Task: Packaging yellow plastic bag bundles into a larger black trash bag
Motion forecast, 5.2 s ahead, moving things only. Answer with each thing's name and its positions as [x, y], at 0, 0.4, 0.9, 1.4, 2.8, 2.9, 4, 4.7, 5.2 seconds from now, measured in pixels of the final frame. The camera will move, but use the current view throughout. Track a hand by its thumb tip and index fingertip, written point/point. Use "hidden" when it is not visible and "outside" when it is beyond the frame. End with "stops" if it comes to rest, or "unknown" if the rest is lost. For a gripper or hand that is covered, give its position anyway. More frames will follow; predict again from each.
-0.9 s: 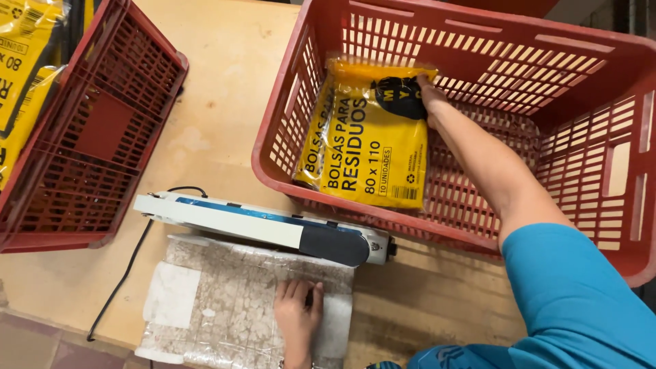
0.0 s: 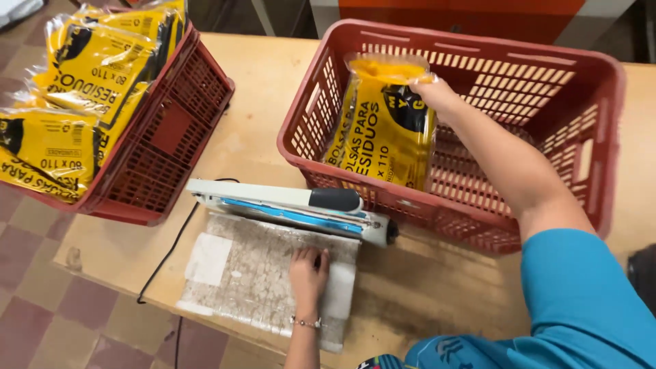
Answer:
stack of yellow bag packs: [384, 128] [501, 103] [459, 294] [465, 323] [506, 339] [510, 337] [524, 355] [498, 348] [519, 329]
left hand: [324, 250]/[320, 260] [378, 251]/[378, 243] [444, 346]/[453, 327] [437, 338]/[413, 316] [473, 359]/[472, 344] [462, 341]/[456, 328] [480, 368]/[461, 347] [446, 341]/[419, 326] [487, 338]/[461, 305]
right hand: [411, 84]/[412, 80] [488, 52]/[498, 42] [609, 366]/[598, 338] outside [551, 367]/[560, 360] [550, 366]/[562, 360] outside/[611, 364] outside [580, 364]/[584, 357]

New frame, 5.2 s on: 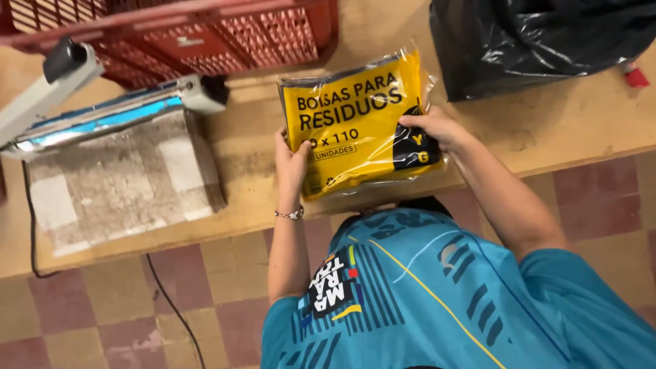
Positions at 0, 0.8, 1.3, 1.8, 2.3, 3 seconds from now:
stack of yellow bag packs: [357, 125] [366, 121] [369, 121] [369, 121] [369, 121] hidden
heat sealer with black-handled lever: [92, 113] [92, 113] [92, 113] [92, 113] [92, 113] [137, 100]
left hand: [314, 142]/[289, 127] [310, 146]/[290, 137] [373, 202]/[369, 200] [263, 318]/[259, 314] [150, 301]/[147, 295] outside
right hand: [389, 123]/[403, 118] [434, 133]/[448, 113] [414, 168]/[424, 167] [273, 279]/[277, 274] [158, 263]/[161, 256] [91, 73]/[128, 76]

